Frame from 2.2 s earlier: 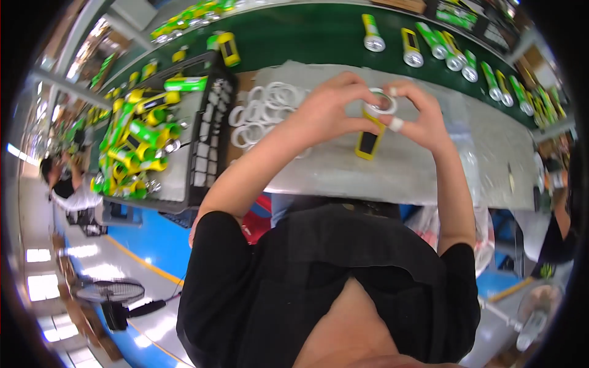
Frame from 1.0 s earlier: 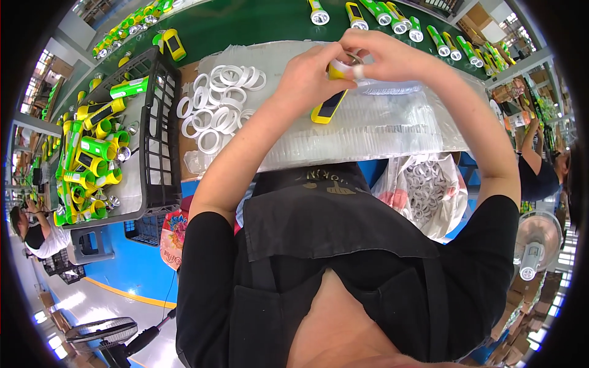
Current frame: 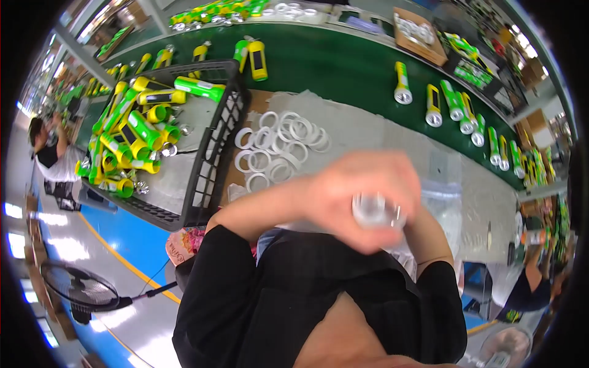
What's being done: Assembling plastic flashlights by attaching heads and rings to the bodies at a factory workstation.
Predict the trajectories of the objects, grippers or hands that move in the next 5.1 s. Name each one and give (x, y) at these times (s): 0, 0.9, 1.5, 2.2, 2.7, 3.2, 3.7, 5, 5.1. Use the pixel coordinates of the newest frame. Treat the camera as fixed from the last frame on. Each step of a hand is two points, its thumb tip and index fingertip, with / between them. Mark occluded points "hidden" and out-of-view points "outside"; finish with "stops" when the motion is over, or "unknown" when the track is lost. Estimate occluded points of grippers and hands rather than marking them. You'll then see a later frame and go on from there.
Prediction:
yellow and green flashlight: (375, 212) (398, 92) stops
white plastic ring: (377, 210) (393, 146) (398, 115) stops
yellow and green flashlight: (258, 61) (366, 91) (383, 231) (413, 239) (384, 230) (385, 185) (368, 184) (379, 195) (382, 197)
white plastic ring: hidden hidden hidden hidden hidden hidden (378, 152) (399, 159) (402, 161)
left hand: (395, 233)/(408, 217) (358, 114)/(365, 103) (399, 170)/(405, 180) (404, 185)/(409, 163) (382, 205)/(398, 194) (322, 188)/(337, 153) (371, 171)/(375, 153) (395, 184)/(397, 161) (398, 185)/(400, 164)
right hand: (352, 193)/(337, 166) (389, 97)/(382, 97) (392, 216)/(374, 199) (434, 213)/(421, 198) (388, 204)/(378, 189) (402, 161)/(387, 139) (368, 163)/(368, 144) (392, 163)/(419, 158) (396, 164)/(418, 150)

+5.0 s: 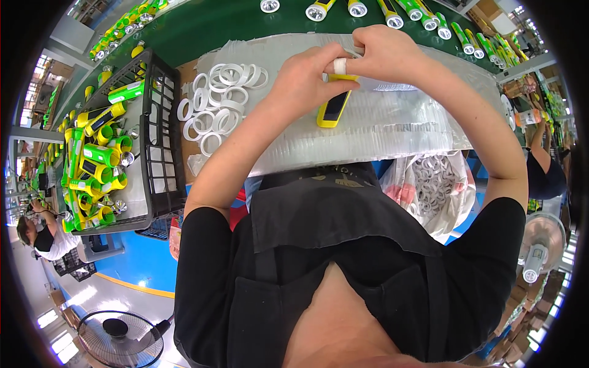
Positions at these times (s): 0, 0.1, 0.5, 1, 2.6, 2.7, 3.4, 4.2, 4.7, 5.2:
yellow and green flashlight: (336, 99) (339, 100) (338, 101) (335, 82) hidden hidden hidden hidden hidden hidden
white plastic ring: (346, 60) (348, 59) (350, 67) (361, 56) hidden hidden hidden hidden hidden hidden
bunch of yellow and green flashlights: hidden hidden hidden hidden (98, 160) (93, 165) (104, 173) (105, 153) (84, 97) (294, 35)
left hand: (352, 85)/(344, 61) (355, 85)/(347, 62) (356, 87)/(349, 63) (353, 100)/(344, 25) (82, 144)/(71, 160) (75, 149)/(68, 164) (92, 163)/(89, 174) (90, 156)/(88, 146) (51, 92)/(55, 68) outside
right hand: (340, 66)/(369, 53) (342, 64)/(363, 44) (342, 76)/(357, 59) (359, 64)/(358, 39) (146, 97)/(137, 85) (143, 99)/(134, 86) (105, 123)/(103, 117) (98, 140)/(98, 141) (63, 77)/(62, 72) (328, 14)/outside

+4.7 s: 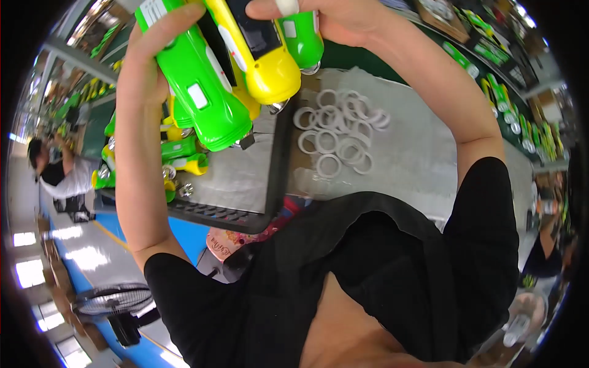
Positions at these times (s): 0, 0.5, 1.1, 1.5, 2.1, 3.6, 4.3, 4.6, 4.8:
bunch of yellow and green flashlights: (235, 60) (458, 130) (512, 178) (505, 174) (508, 179) stops
yellow and green flashlight: hidden hidden hidden hidden (512, 169) (455, 202) (458, 198) (451, 196) (436, 193)
left hand: (168, 18)/outside (468, 97)/(462, 76) (518, 165)/(512, 145) (509, 151)/(494, 130) (524, 152)/(513, 151) (466, 165)/(471, 154) (460, 170)/(469, 157) (453, 174)/(464, 167) (443, 168)/(454, 160)
right hand: (234, 12)/(206, 0) (486, 131)/(471, 98) (523, 175)/(518, 162) (513, 169)/(509, 162) (513, 179)/(520, 164) (472, 181)/(461, 167) (468, 177)/(457, 162) (456, 172)/(443, 160) (447, 161)/(434, 148)

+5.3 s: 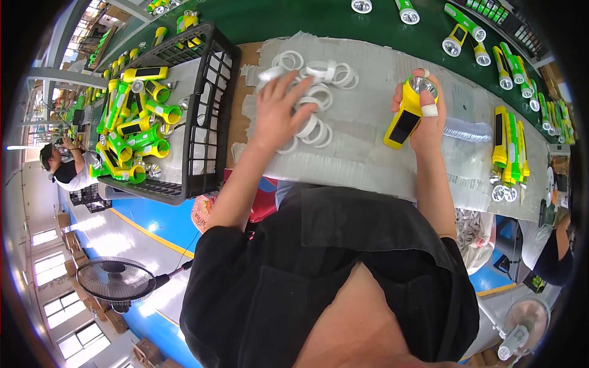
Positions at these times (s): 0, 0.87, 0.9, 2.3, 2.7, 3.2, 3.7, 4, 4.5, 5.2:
yellow and green flashlight: (408, 115) (412, 111) (413, 111) (420, 122) (421, 121) (421, 124) (421, 117) (396, 130) (368, 2) (371, 11)
white plastic ring: hidden (296, 49) (300, 43) (444, 102) (449, 94) (449, 100) (442, 90) (422, 92) outside (368, 23)
yellow and green flashlight: hidden hidden hidden hidden hidden hidden (512, 148) (512, 148) (512, 134) (483, 123)
left hand: (314, 106)/(311, 78) (307, 60)/(301, 50) (307, 58)/(300, 50) (438, 127)/(439, 99) (439, 122)/(440, 97) (446, 125)/(444, 97) (440, 114)/(437, 87) (438, 104)/(425, 89) outside (450, 140)/(459, 103)
right hand: (425, 88)/(412, 70) (422, 92)/(420, 74) (419, 93)/(419, 74) (447, 118)/(453, 94) (448, 102)/(465, 92) (448, 106)/(465, 99) (430, 107)/(452, 96) (377, 148)/(370, 131) (498, 129)/(518, 128) (473, 155)/(485, 152)

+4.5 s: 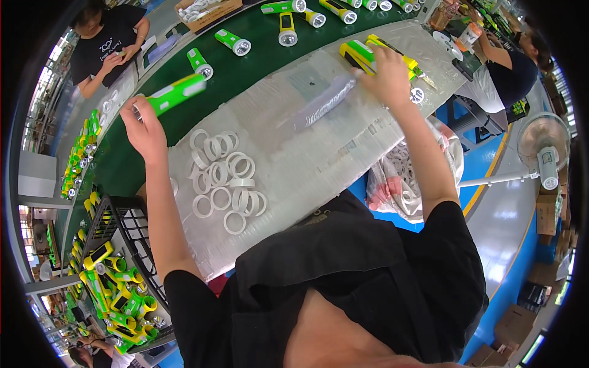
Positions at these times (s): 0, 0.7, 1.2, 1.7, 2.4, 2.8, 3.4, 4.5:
yellow and green flashlight: (171, 96) (178, 106) stops
white plastic ring: (139, 110) (179, 121) stops
yellow and green flashlight: (366, 57) (305, 95) (297, 204) (302, 210) (330, 175) (304, 200) (259, 185) (261, 162)
left hand: (143, 96)/(140, 95) (305, 132)/(287, 97) (259, 118)/(297, 112) (300, 171)/(310, 154) (298, 131)/(301, 104) (284, 172)/(297, 143) (244, 159)/(222, 128) (255, 147)/(245, 129)
right hand: (354, 65)/(370, 44) (337, 119)/(348, 103) (304, 188)/(274, 177) (290, 167)/(276, 157) (326, 141)/(310, 132) (293, 168)/(280, 161) (255, 160)/(240, 141) (253, 132)/(235, 117)

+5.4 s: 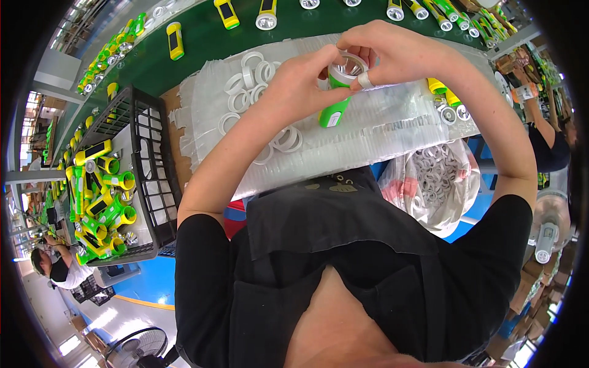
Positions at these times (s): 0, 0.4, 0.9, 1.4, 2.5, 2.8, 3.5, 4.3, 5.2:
yellow and green flashlight: (338, 97) (337, 102) (336, 108) (336, 106) (279, 62) (204, 23) (230, 19) stops
white plastic ring: (348, 68) (352, 64) (352, 67) (352, 71) (237, 41) (200, 37) (234, 28) stops
yellow and green flashlight: hidden hidden hidden hidden (428, 56) (425, 61) (363, 55) (351, 148) (385, 138)
left hand: (352, 91)/(337, 66) (355, 86)/(344, 63) (357, 85)/(346, 63) (358, 88)/(346, 65) (244, 29)/(247, 27) (213, 31)/(196, 27) (355, 86)/(339, 52) (346, 67)/(359, 78) (358, 87)/(358, 65)
right hand: (357, 80)/(348, 54) (344, 67)/(373, 54) (351, 69)/(375, 53) (343, 71)/(372, 53) (398, 66)/(411, 56) (428, 77)/(440, 68) (396, 90)/(407, 73) (350, 123)/(324, 117) (393, 103)/(378, 93)

